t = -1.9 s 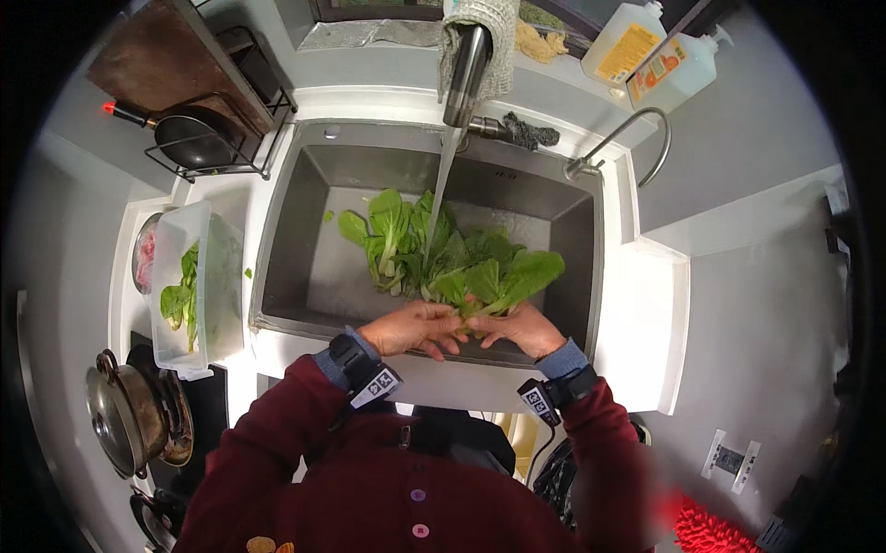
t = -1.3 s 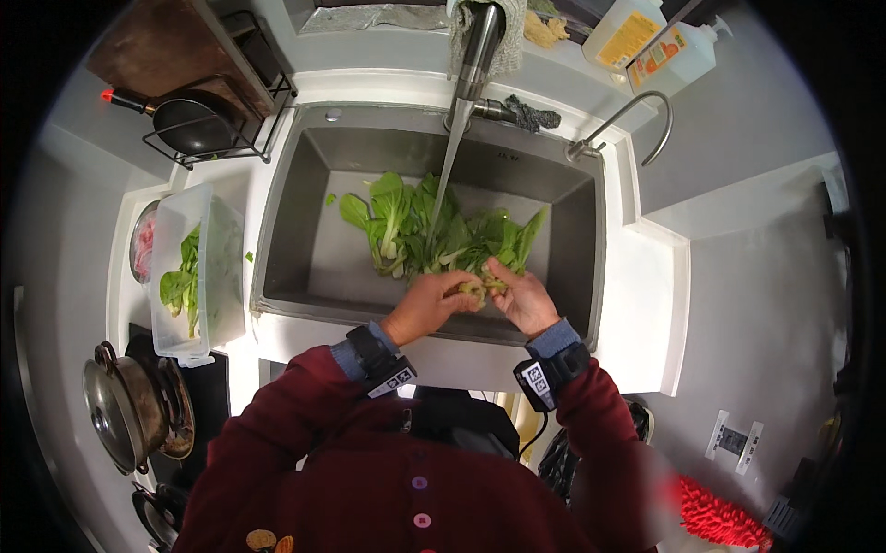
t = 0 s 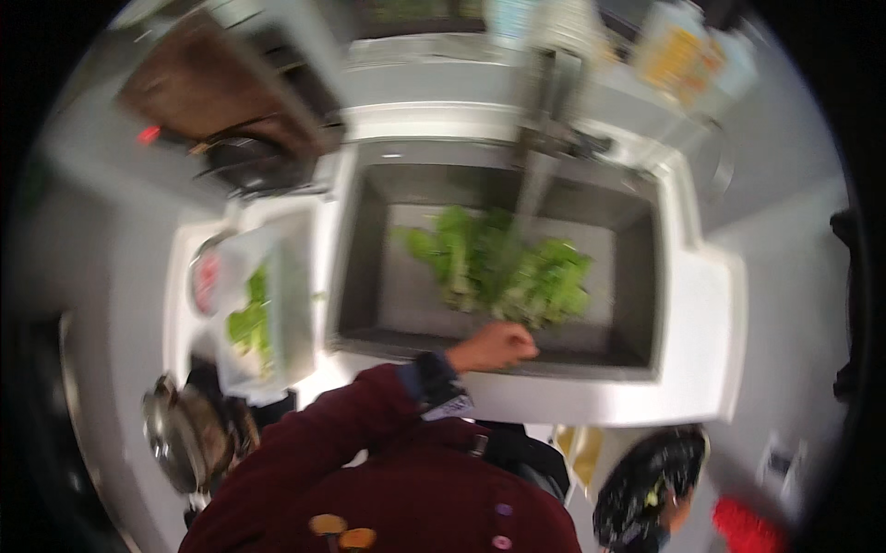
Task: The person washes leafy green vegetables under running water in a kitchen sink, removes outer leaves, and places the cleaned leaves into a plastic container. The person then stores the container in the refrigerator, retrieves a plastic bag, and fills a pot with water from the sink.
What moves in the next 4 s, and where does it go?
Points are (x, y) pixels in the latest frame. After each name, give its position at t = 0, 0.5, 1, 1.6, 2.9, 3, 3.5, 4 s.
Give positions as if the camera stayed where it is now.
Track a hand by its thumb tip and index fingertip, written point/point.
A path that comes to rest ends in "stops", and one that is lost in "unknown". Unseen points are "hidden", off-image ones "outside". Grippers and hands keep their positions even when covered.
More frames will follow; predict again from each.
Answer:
small bok choy sprig: hidden (232, 326) (227, 329) (504, 307) (538, 299) hidden hidden hidden
pale bok choy stem end: hidden hidden hidden hidden (494, 319) (505, 331) (603, 400) hidden
left hand: (533, 353)/(529, 351) (230, 334)/(226, 334) (208, 355)/(212, 354) (499, 338)/(494, 334) (494, 324)/(499, 335) (505, 336)/(507, 350) (539, 371)/(542, 380) (483, 366)/(485, 364)
right hand: (674, 488)/(693, 480) (662, 357)/(665, 342) (624, 347)/(624, 337) (521, 365)/(519, 318) (557, 299)/(554, 271) (547, 336)/(537, 302) (601, 406)/(601, 398) (679, 439)/(684, 432)

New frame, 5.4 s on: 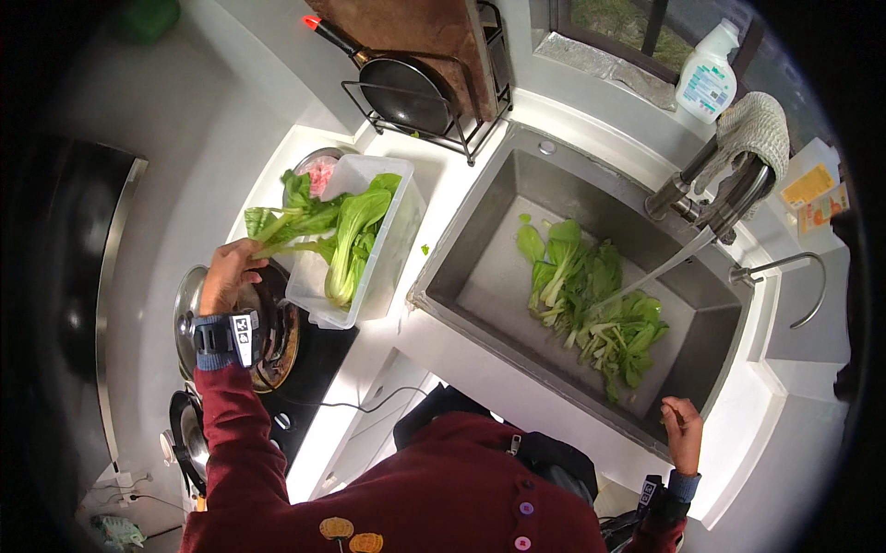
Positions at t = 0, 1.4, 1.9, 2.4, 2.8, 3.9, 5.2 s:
leafy bok choy: (293, 224) (638, 353) (591, 325) (646, 358) (661, 360) (647, 370) hidden
left hand: (250, 244)/(260, 244) (619, 387)/(615, 376) (604, 344)/(614, 355) (621, 363)/(613, 372) (623, 379)/(608, 389) (614, 395)/(599, 398) (597, 403)/(592, 410)
right hand: (667, 410)/(666, 405) (616, 387)/(623, 383) (659, 380)/(651, 376) (626, 376)/(619, 372) (633, 369)/(631, 364) (625, 371)/(619, 372) (658, 511)/(672, 504)

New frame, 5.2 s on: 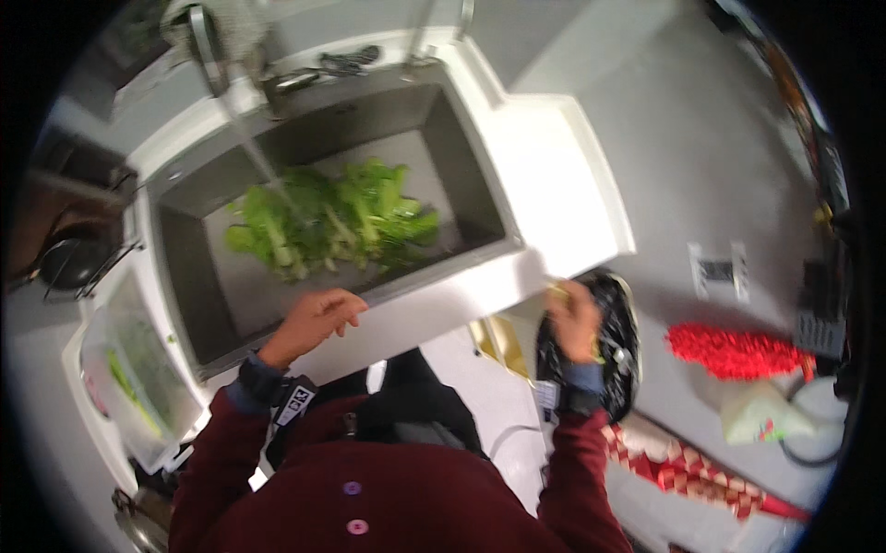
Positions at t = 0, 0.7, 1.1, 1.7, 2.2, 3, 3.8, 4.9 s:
thick-stemmed bok choy: (131, 387) (131, 387) (135, 388) (86, 410) (253, 254) (396, 223) (373, 192) (383, 203)
left hand: (353, 305)/(364, 311) (138, 421)/(135, 418) (172, 422)/(161, 426) (111, 439)/(116, 435) (290, 323)/(291, 293) (336, 254)/(347, 251) (357, 265)/(336, 237) (329, 247)/(355, 266)
right hand: (553, 301)/(557, 283) (528, 255)/(525, 245) (509, 250)/(505, 242) (509, 257)/(504, 249) (342, 305)/(335, 298) (387, 238)/(378, 247) (357, 238)/(353, 234) (352, 247)/(348, 244)

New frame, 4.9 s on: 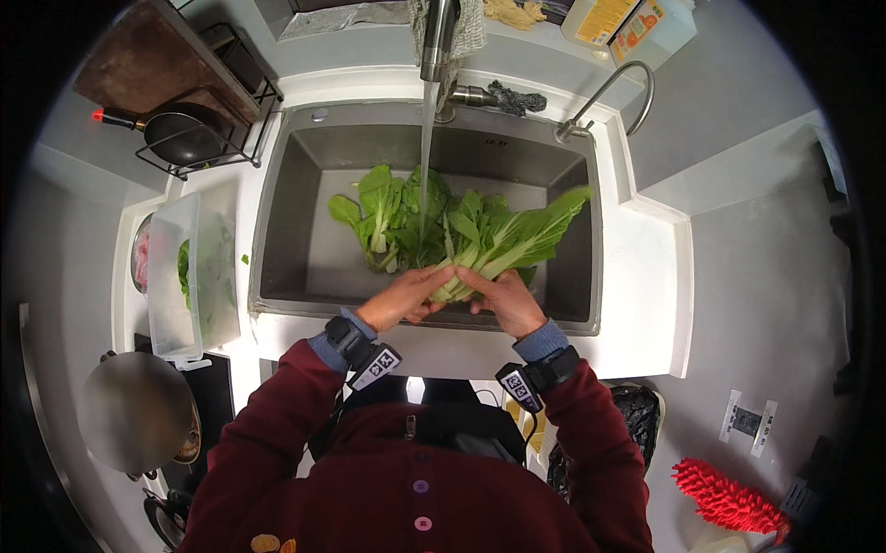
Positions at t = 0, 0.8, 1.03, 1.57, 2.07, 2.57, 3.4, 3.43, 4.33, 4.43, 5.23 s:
thick-stemmed bok choy: (505, 246) (509, 245) (488, 233) (491, 233) (555, 219) hidden hidden hidden hidden hidden hidden
loose bok choy greens: (184, 270) (184, 270) (184, 270) (184, 270) (184, 270) (184, 270) (184, 270) (184, 270) (195, 276) (195, 277) (394, 253)
pale bok choy stem end: hidden hidden hidden hidden (363, 236) (441, 284) hidden hidden hidden hidden hidden
left hand: (445, 261)/(455, 288) (440, 250)/(442, 289) (440, 247)/(435, 288) (418, 243)/(432, 272) (345, 219)/(374, 236) (434, 264)/(441, 277) (402, 280)/(413, 283) (385, 282)/(397, 283) (218, 330)/(216, 320) (217, 330)/(216, 321) (375, 306)/(379, 271)
right hand: (463, 270)/(457, 266) (458, 284)/(455, 270) (438, 283)/(447, 265) (444, 253)/(446, 255) (508, 214)/(498, 219) (449, 301)/(450, 260) (633, 431)/(642, 419) (632, 423)/(639, 412) (582, 330)/(582, 323) (580, 331)/(581, 326) (446, 305)/(440, 295)

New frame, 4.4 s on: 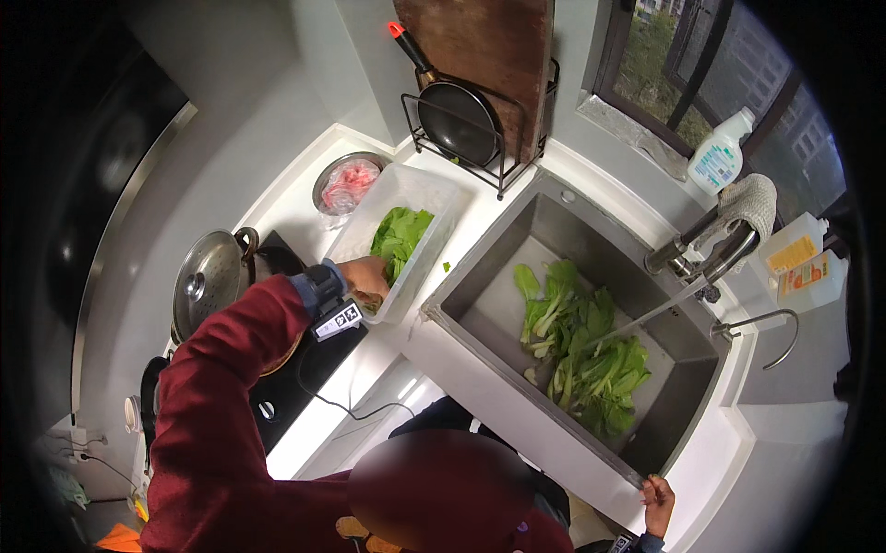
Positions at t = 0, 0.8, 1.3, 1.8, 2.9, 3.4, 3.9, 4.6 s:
loose bok choy greens: (396, 242) (592, 357) (628, 397) (629, 401) (641, 393) hidden hidden hidden
pale bok choy stem end: hidden hidden hidden hidden (605, 365) (619, 454) hidden hidden
left hand: (392, 303)/(389, 292) (569, 390)/(581, 365) (611, 406)/(611, 406) (605, 388)/(599, 365) (599, 357)/(600, 369) (615, 437)/(599, 451) (598, 401)/(589, 406) (386, 269)/(375, 270)
right hand: (648, 483)/(649, 479) (606, 417)/(599, 407) (626, 417)/(625, 407) (638, 412)/(633, 405) (625, 405)/(627, 395) (612, 454)/(619, 446) outside (672, 471)/(677, 462)

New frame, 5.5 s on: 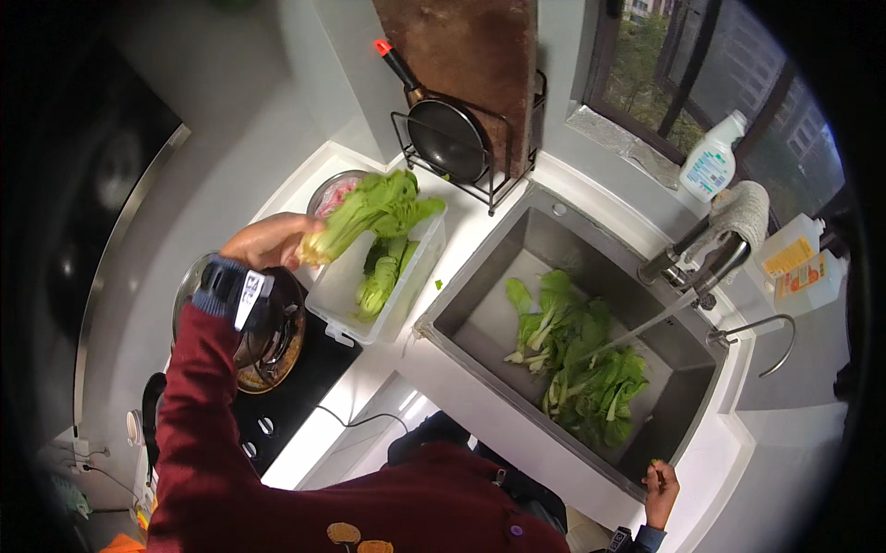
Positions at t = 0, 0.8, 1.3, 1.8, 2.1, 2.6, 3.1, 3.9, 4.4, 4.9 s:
large bok choy head: (367, 214) (652, 406) (640, 387) (639, 393) (626, 376) (654, 401) (671, 427) (673, 423) (665, 425) (675, 423)
left hand: (329, 224)/(332, 242) (610, 452)/(614, 433) (615, 425)/(625, 416) (616, 429)/(622, 420) (619, 420)/(629, 411) (616, 427)/(622, 401) (629, 428)/(621, 414) (631, 406)/(619, 420) (616, 388)/(603, 411) (623, 375)/(622, 400)
right hand: (652, 469)/(653, 464) (621, 442)/(616, 441) (646, 433)/(637, 434) (629, 428)/(624, 426) (643, 430)/(633, 428) (631, 423)/(623, 421) (639, 431)/(630, 423) (630, 418)/(624, 412) (631, 406)/(627, 401) (647, 406)/(642, 400)

